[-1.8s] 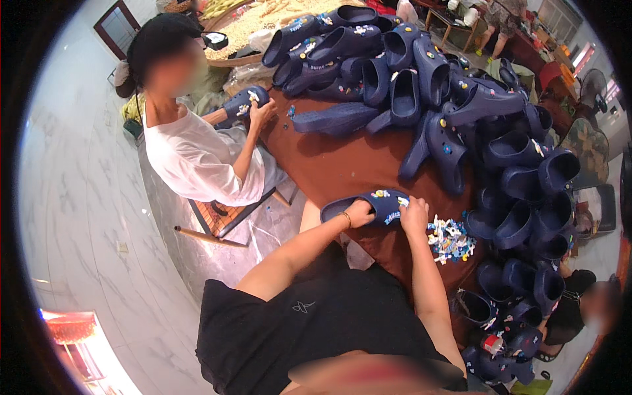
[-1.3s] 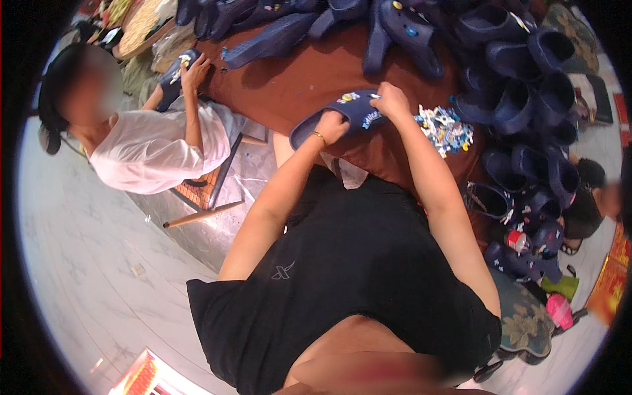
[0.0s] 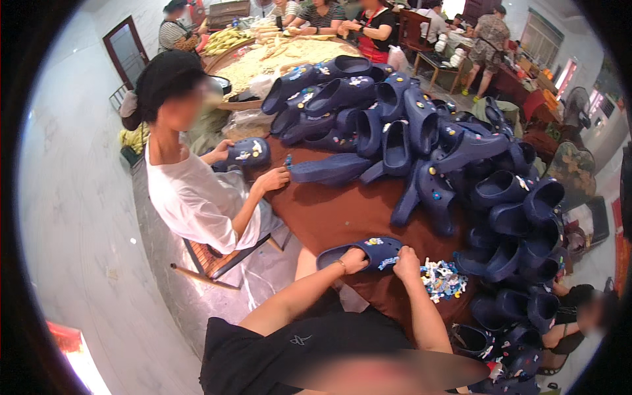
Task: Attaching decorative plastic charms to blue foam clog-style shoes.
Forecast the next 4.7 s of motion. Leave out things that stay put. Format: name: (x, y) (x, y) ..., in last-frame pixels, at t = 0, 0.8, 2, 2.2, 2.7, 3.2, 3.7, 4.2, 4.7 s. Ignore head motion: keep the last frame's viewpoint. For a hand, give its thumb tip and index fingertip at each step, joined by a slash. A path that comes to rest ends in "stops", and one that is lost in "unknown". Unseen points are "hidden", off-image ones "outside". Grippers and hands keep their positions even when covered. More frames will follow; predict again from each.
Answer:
yellow smiley charm: (373, 241) (373, 241) (373, 241) (373, 241) (374, 241) (374, 242) (392, 244) (380, 240) (379, 243)
right hand: (399, 260)/(401, 255) (432, 264)/(437, 259) (385, 245)/(388, 243) (414, 250)/(417, 250) (372, 242)/(368, 242) (377, 243)/(375, 238) (392, 244)/(393, 241) (381, 238)/(382, 237) (383, 243)/(380, 240)

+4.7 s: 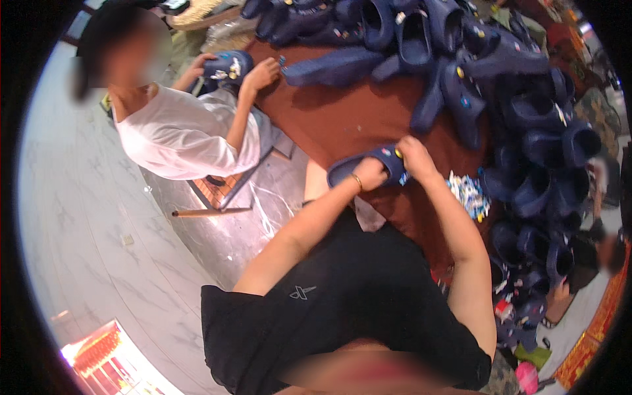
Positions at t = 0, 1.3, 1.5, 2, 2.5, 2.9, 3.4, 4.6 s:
yellow smiley charm: (399, 152) hidden hidden (403, 146) (398, 150) (397, 149) (424, 159) (420, 161)
right hand: (403, 151)/(399, 148) (399, 149)/(401, 143) (400, 148)/(400, 143) (400, 145)/(401, 143) (398, 151)/(407, 148) (394, 150)/(395, 143) (422, 157)/(425, 155) (419, 163)/(419, 157)

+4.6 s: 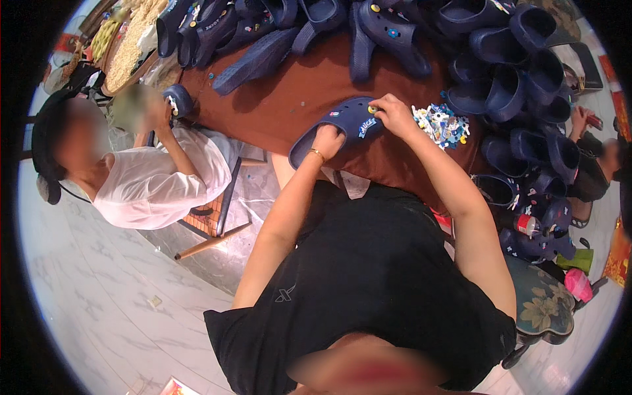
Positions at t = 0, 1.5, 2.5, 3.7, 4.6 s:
right hand: (375, 112)/(373, 106) (371, 108)/(380, 102) (417, 103)/(420, 98) (372, 138)/(378, 140) (371, 138)/(377, 139)

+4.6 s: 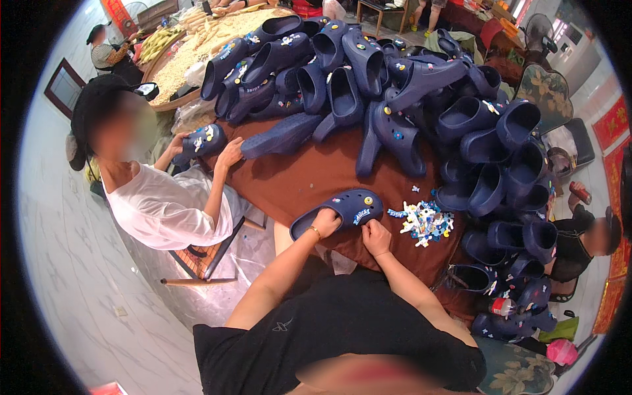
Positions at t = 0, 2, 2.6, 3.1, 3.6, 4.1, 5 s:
navy clog with blue lettering charm: (343, 209) (547, 215) stops
navy clog with white and green charms: (223, 65) (223, 65) (223, 65) (223, 65) (223, 65) (234, 68) (341, 215)
left hand: (340, 218)/(341, 213) (359, 258)/(365, 233) (337, 237)/(340, 220) (240, 105)/(239, 102) (233, 85)/(232, 84) (220, 75)/(221, 72) (346, 223)/(345, 220)
right hand: (364, 226)/(369, 227) (542, 213)/(535, 208) (424, 199)/(422, 200) (354, 217)/(354, 215) (355, 224)/(355, 222) (354, 222)/(354, 221) (388, 204)/(394, 195)

